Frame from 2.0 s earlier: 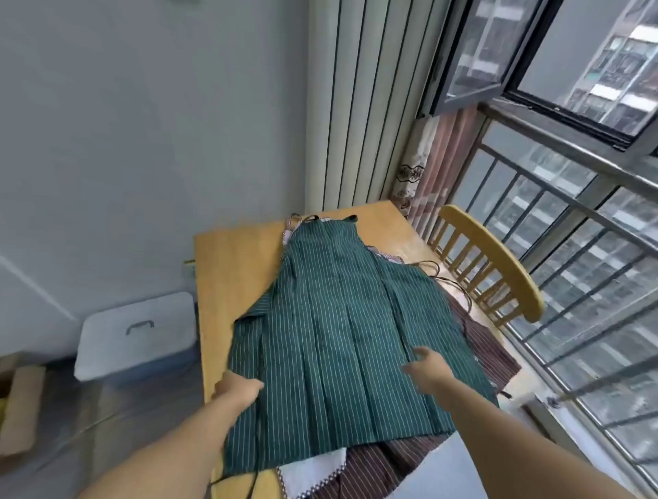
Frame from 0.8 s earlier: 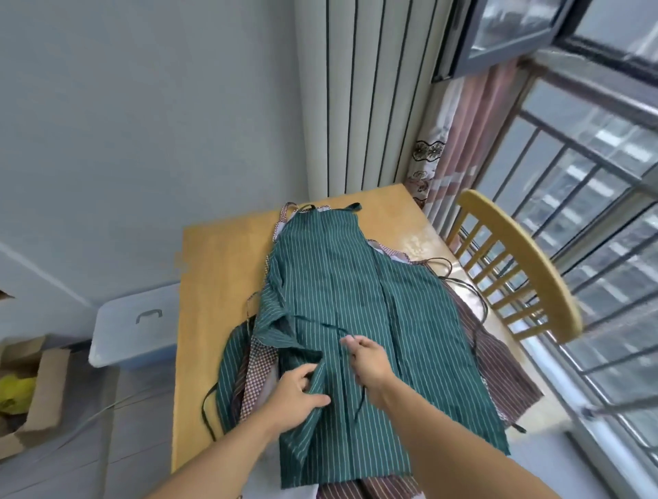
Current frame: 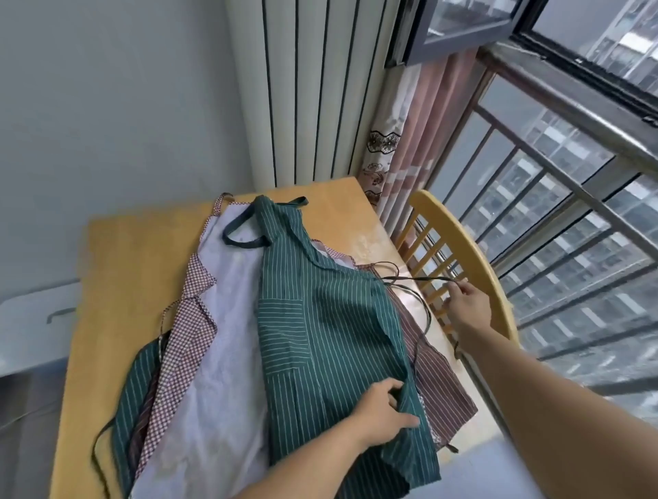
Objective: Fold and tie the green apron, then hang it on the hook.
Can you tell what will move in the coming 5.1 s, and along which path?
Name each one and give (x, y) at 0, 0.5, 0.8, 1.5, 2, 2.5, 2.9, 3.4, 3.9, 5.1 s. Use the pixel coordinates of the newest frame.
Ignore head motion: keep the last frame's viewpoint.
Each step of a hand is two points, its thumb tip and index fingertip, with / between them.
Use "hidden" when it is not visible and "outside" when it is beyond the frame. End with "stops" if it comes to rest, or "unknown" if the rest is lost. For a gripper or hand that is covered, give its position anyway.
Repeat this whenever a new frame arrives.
green striped apron: (329, 345) (334, 335) (334, 337) (337, 343) (339, 360) (336, 400) (331, 401) (308, 393) (299, 378) (296, 340)
left hand: (418, 422)/(400, 386) (425, 421)/(419, 394) (289, 303)/(278, 299) (294, 342)/(286, 347) (322, 461)/(306, 443) outside/(284, 492) outside (293, 436)/(287, 442) (276, 431)/(259, 416) (238, 275)/(257, 281)
right hand: (452, 281)/(443, 284) (443, 285)/(450, 282) (372, 290)/(387, 301) (386, 310)/(404, 321) (406, 416)/(427, 429) (433, 492)/outside (421, 486)/(429, 496) outside/(303, 483) (317, 446)/(319, 426) (301, 324)/(306, 315)

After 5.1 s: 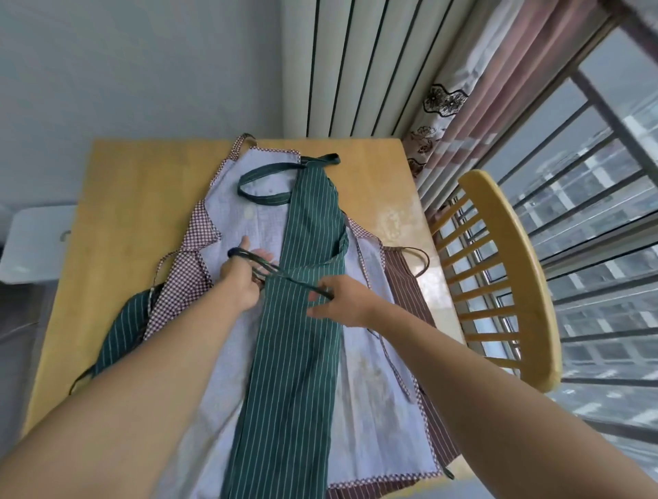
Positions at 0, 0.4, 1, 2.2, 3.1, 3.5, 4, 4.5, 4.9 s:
green striped apron: (298, 324) (298, 329) (300, 339) (287, 420) (272, 427) (268, 432) (266, 441) (254, 453) (274, 379)
left hand: (246, 237)/(267, 247) (131, 212)/(167, 228) (276, 353)/(272, 358) outside outside/(249, 497) outside outside outside/(255, 463) (264, 342)/(261, 328)
right hand: (307, 310)/(314, 300) (316, 354)/(326, 316) (317, 369)/(340, 379) outside (304, 481)/outside outside outside outside (296, 405)/(314, 390)

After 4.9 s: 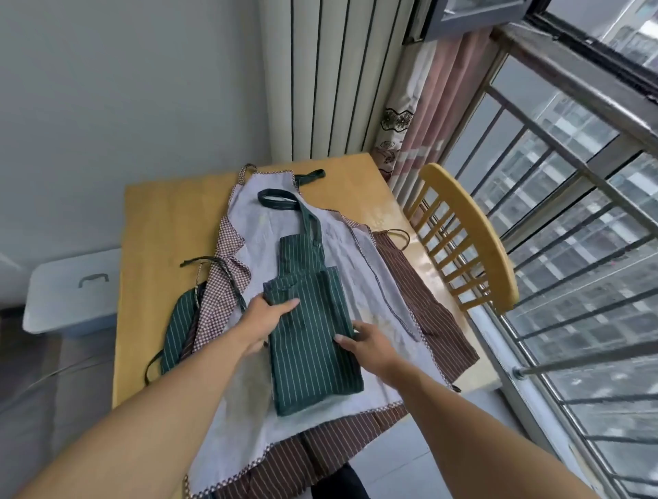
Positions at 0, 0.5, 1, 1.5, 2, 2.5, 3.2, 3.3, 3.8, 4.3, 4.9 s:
green striped apron: (311, 329) (309, 298) (311, 303) (310, 305) (309, 307) (315, 310) (320, 328) (318, 331) (318, 328) (314, 322) (314, 322)
left hand: (299, 300)/(293, 295) (301, 245)/(297, 247) (283, 238)/(267, 236) (325, 322)/(294, 277) (283, 325)/(273, 310) (206, 355)/(195, 355) (300, 382)/(323, 380) (309, 379)/(315, 380) (309, 339)/(299, 327) (297, 309)/(293, 305) (294, 296)/(287, 300)
right hand: (331, 339)/(341, 337) (331, 285)/(338, 284) (335, 285)/(342, 265) (323, 271)/(321, 255) (334, 345)/(348, 358) (344, 341)/(359, 338) (336, 364)/(359, 340) (338, 380)/(347, 340) (335, 324)/(334, 325) (337, 328)/(347, 334) (329, 301)/(340, 307)

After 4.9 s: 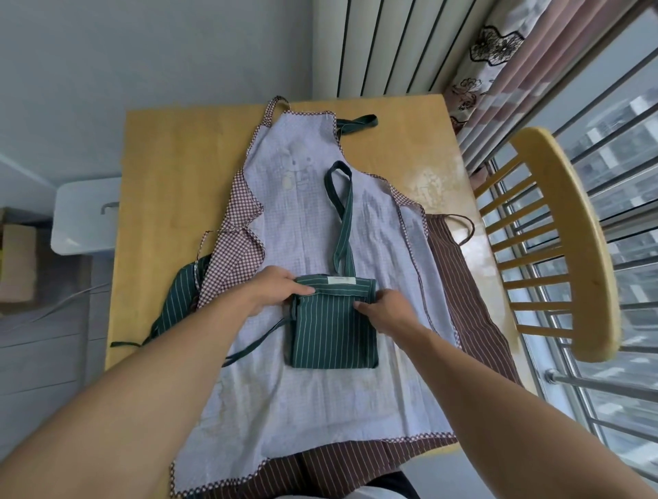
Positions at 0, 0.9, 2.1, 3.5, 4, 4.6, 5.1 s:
green striped apron: (333, 324) (332, 364) (343, 357) (343, 330) (344, 324) (342, 327) (353, 325)
left hand: (313, 290)/(304, 291) (303, 323)/(294, 318) (309, 320)/(305, 314) (325, 325)/(308, 344) (321, 316)/(304, 305) (322, 357)/(336, 343) (362, 325)/(363, 321)
right hand: (355, 301)/(367, 309) (347, 382)/(346, 340) (379, 340)/(385, 344) (357, 341)/(371, 322) (369, 317)/(386, 315) (351, 294)/(369, 285) (344, 302)/(353, 298)

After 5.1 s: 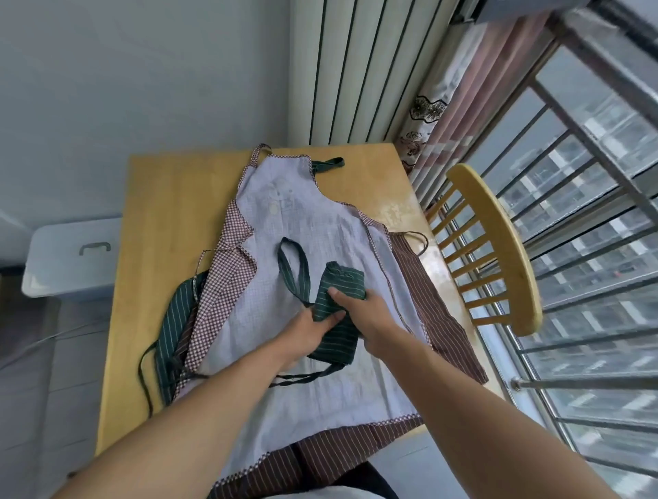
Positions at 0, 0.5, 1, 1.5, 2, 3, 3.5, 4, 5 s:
green striped apron: (337, 312) (348, 315) (342, 313) (361, 313) (433, 264) (437, 257) (406, 211) (431, 240) (406, 243)
left hand: (345, 308)/(346, 308) (346, 298)/(354, 308) (341, 272)/(338, 289) (354, 299)/(354, 313) (389, 215)/(332, 212) (454, 252)/(441, 249) (407, 202)/(413, 204) (444, 221)/(450, 246) (415, 230)/(418, 238)
right hand: (329, 292)/(336, 293) (347, 298)/(350, 284) (331, 350)/(335, 327) (361, 330)/(382, 267) (444, 273)/(442, 259) (447, 247)/(438, 234) (441, 255)/(416, 253) (420, 292)/(416, 297) (447, 223)/(435, 249)

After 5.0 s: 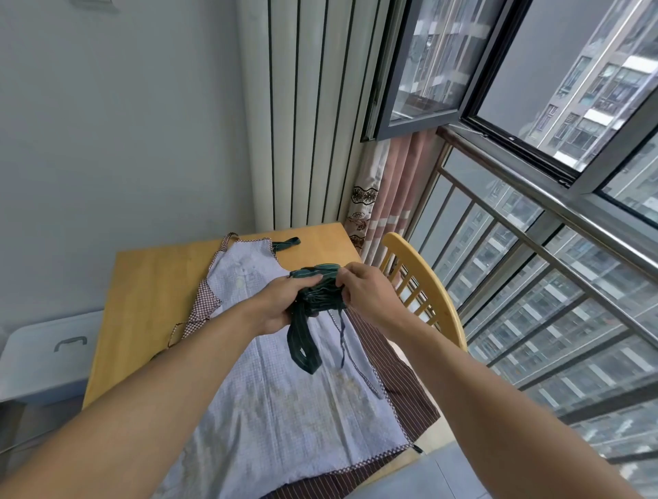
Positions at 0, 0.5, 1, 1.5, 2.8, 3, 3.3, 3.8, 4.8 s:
green striped apron: (319, 288) (329, 282) (339, 284) (332, 301) (307, 300) (315, 290) (328, 278) (329, 285) (340, 300)
left hand: (324, 278)/(330, 284) (336, 270)/(334, 281) (344, 278)/(348, 279) (333, 298)/(341, 300) (312, 293)/(315, 300) (317, 288)/(325, 290) (324, 277)/(334, 278) (324, 287)/(337, 284) (337, 320)/(344, 294)
right hand: (342, 271)/(337, 289) (331, 291)/(339, 303) (327, 332)/(334, 295) (324, 336)/(311, 318) (339, 280)/(335, 295) (333, 304)/(326, 315) (339, 303)/(347, 320) (355, 300)/(371, 318) (361, 303)/(358, 301)

